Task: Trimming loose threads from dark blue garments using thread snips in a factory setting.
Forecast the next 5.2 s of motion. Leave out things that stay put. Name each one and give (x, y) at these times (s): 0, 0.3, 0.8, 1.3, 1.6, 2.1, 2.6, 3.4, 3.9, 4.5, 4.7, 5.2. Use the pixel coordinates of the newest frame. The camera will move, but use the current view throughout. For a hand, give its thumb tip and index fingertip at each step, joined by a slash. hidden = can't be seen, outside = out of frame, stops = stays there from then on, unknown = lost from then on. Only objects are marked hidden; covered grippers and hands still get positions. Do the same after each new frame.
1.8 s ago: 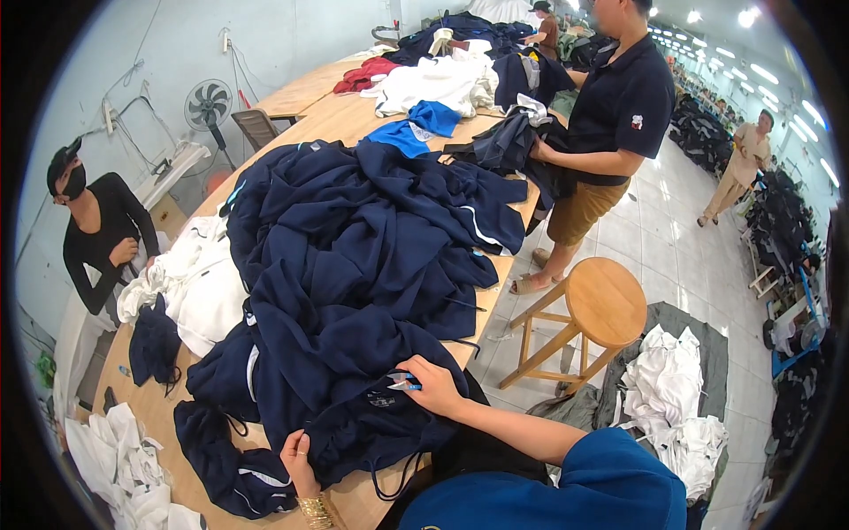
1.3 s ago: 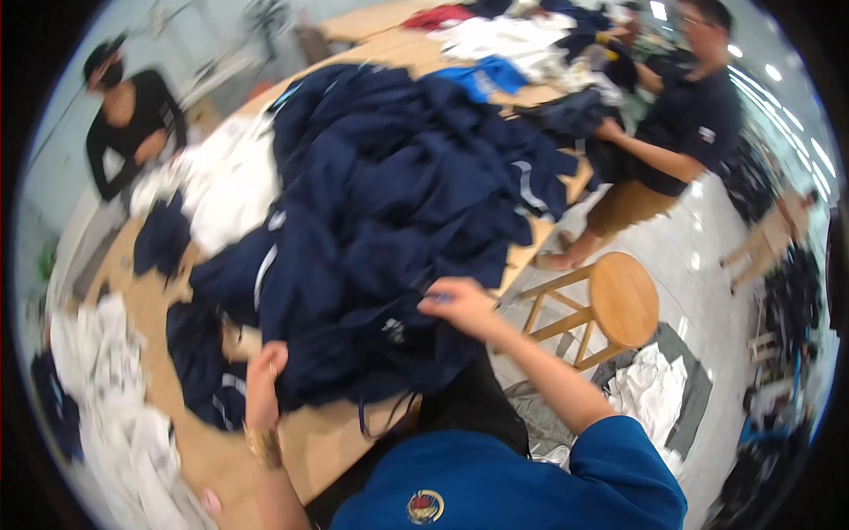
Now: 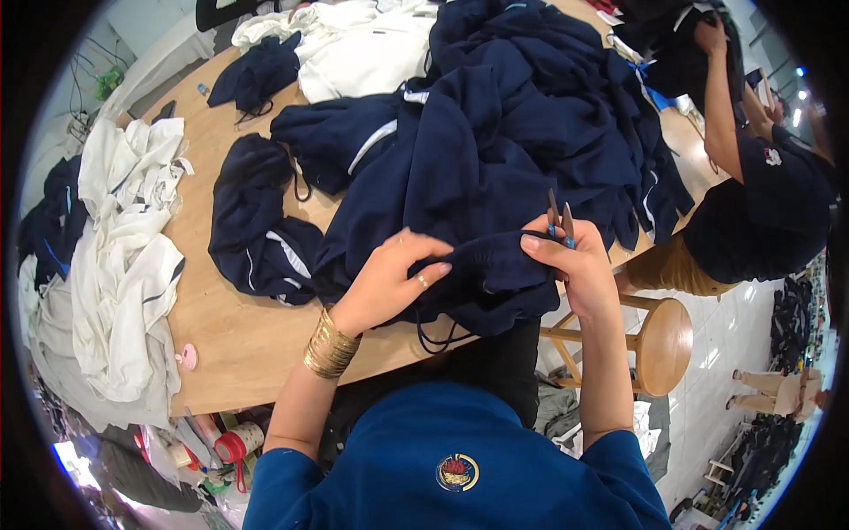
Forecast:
blue thread snips: (560, 228) (521, 270) (449, 301) (498, 291) (523, 298) (488, 315) (470, 309) (527, 308) (467, 311) (530, 232) (434, 230) (441, 235)
navy drawstring track pants: (444, 225) (445, 228) (458, 222) (446, 230) (435, 237) (441, 229) (425, 233) (446, 238) (454, 242) (438, 229) stops
left hand: (446, 270)/(447, 252) (422, 289)/(425, 287) (419, 287)/(422, 282) (434, 292)/(434, 285) (435, 290)/(441, 288) (441, 297)/(442, 300) (447, 287)/(447, 289) (449, 295)/(451, 296) (436, 300)/(438, 296) (323, 222)/(326, 224) (339, 230)/(334, 223) (423, 296)/(430, 284)
right hand: (525, 246)/(524, 242) (505, 264)/(508, 257) (443, 301)/(438, 277) (469, 279)/(473, 276) (482, 289)/(491, 278) (461, 308)/(465, 293) (475, 296)/(472, 285) (491, 299)/(497, 287) (475, 310)/(478, 297) (512, 238)/(521, 209) (447, 241)/(445, 205) (558, 259)/(583, 241)

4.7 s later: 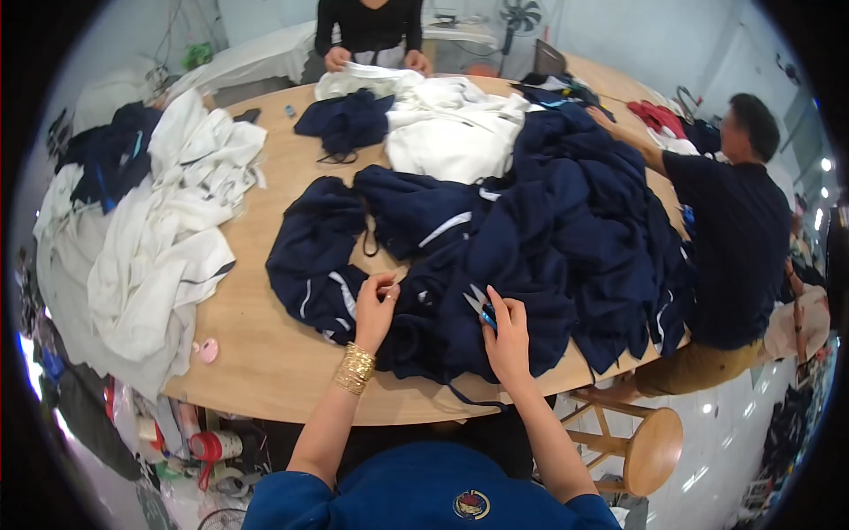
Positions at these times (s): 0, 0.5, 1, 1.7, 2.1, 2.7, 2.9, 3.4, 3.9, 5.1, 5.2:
left hand: (393, 288)/(389, 280) (462, 362)/(472, 353) (452, 419)/(488, 400) (433, 429)/(472, 411) (431, 424)/(469, 410) (430, 423)/(463, 417) (433, 424)/(462, 419) (436, 420)/(458, 416) (435, 418)/(458, 421) (428, 414)/(449, 417) (427, 413)/(448, 417)
right hand: (487, 322)/(495, 291) (574, 356)/(599, 343) (567, 348)/(587, 342) (560, 354)/(581, 343) stops

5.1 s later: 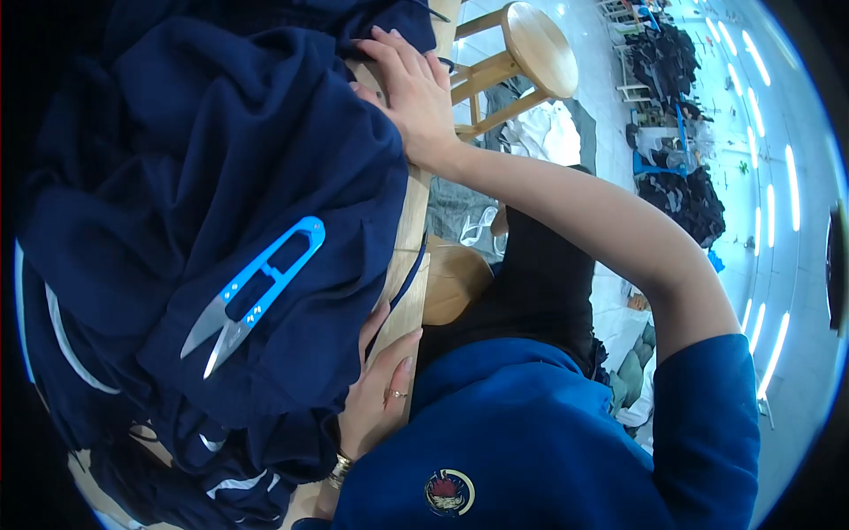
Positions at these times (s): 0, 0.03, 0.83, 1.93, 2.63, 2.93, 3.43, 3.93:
left hand: (405, 365)/(417, 339) (403, 366)/(416, 341) (383, 378)/(405, 348) (367, 382)/(360, 353) (372, 390)/(390, 368) (379, 388)/(391, 355) (385, 393)/(407, 377) (382, 374)/(392, 359)
right hand: (358, 89)/(369, 44) (355, 91)/(365, 46) (340, 106)/(352, 54) (333, 107)/(342, 57) (347, 102)/(355, 56) (348, 99)/(353, 56) (352, 95)/(358, 52) (356, 92)/(363, 48)

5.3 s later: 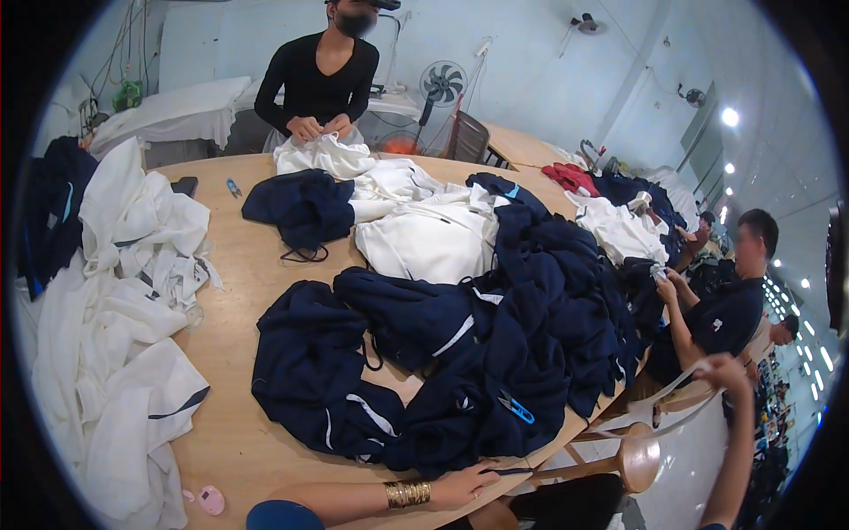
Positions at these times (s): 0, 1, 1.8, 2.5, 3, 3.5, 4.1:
blue thread snips: (516, 407) (516, 407) (516, 407) (517, 401) (578, 428) (582, 421) (609, 402)
navy drawstring track pants: (484, 397) (484, 397) (484, 397) (484, 397) (484, 397) (486, 410) (510, 425)
long white fabric strip: (657, 401) (393, 150) hidden hidden hidden hidden hidden
left hand: (483, 489)/(501, 479) (488, 486)/(506, 480) (477, 485)/(490, 475) (473, 439)/(475, 427) (508, 448)/(501, 416) (500, 439)/(501, 417) (528, 422)/(520, 419)
right hand: (699, 380)/(701, 379) (426, 180)/(425, 172) (543, 392)/(542, 383) (523, 406)/(524, 402) (566, 433)/(559, 417) (563, 425)/(561, 435) (589, 406)/(586, 412)

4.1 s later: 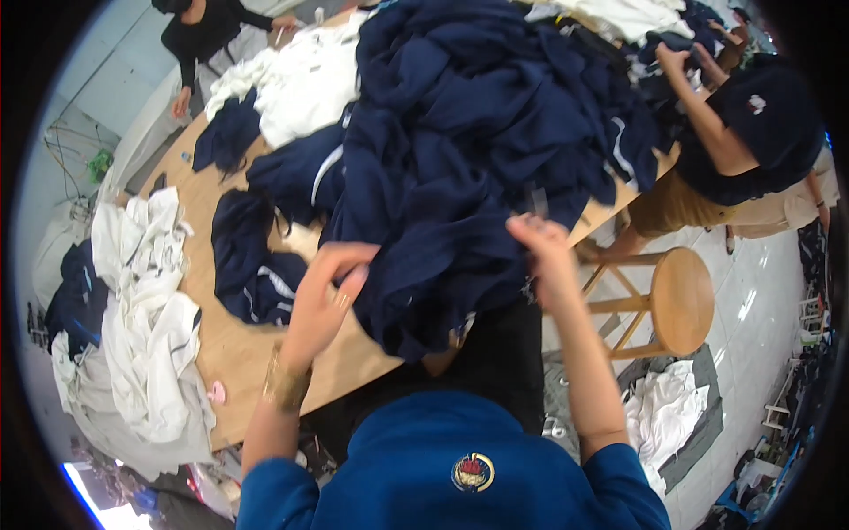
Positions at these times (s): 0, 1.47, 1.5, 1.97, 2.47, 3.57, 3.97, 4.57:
blue thread snips: (539, 215) (465, 247) (469, 244) (442, 247) (461, 244) (519, 204) (527, 205) (485, 237)
navy drawstring track pants: (431, 258) (403, 240) (403, 240) (403, 240) (404, 253) (410, 263) (419, 255) (402, 272)
left hand: (362, 263)/(368, 259) (377, 398)/(389, 396) (376, 395)/(388, 393) (353, 387)/(363, 395) (333, 389)/(342, 392) (350, 267)/(358, 285) (350, 258)/(359, 275) (370, 308)/(382, 291)
right hand: (512, 223)/(513, 232) (452, 241)/(458, 239) (454, 240)/(459, 236) (434, 250)/(441, 242) (440, 238)/(449, 241) (506, 214)/(501, 219) (508, 219)/(508, 226) (465, 248)/(457, 229)

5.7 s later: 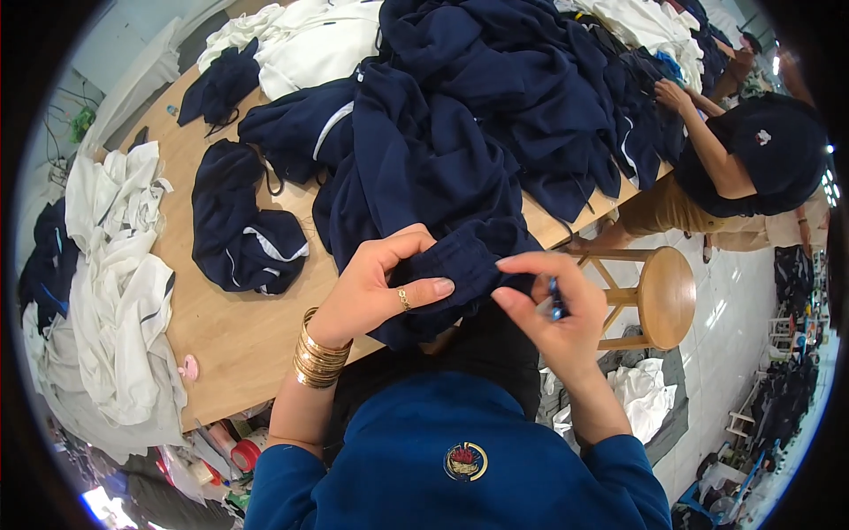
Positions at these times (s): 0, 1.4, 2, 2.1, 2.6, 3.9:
blue thread snips: (554, 299) (478, 287) (471, 282) (478, 280) (481, 286) (520, 308)
navy drawstring track pants: (424, 232) (451, 217) (452, 216) (451, 216) (453, 215) (437, 232)
left hand: (451, 290)/(445, 277) (448, 288)/(436, 277) (448, 288)/(438, 277) (448, 286)/(436, 277) (451, 284)/(437, 277) (462, 314)/(456, 301)
right hand: (491, 297)/(505, 262) (479, 282)/(483, 268) (477, 280)/(482, 268) (480, 279)/(485, 265) (480, 281)/(485, 272) (511, 322)/(531, 292)

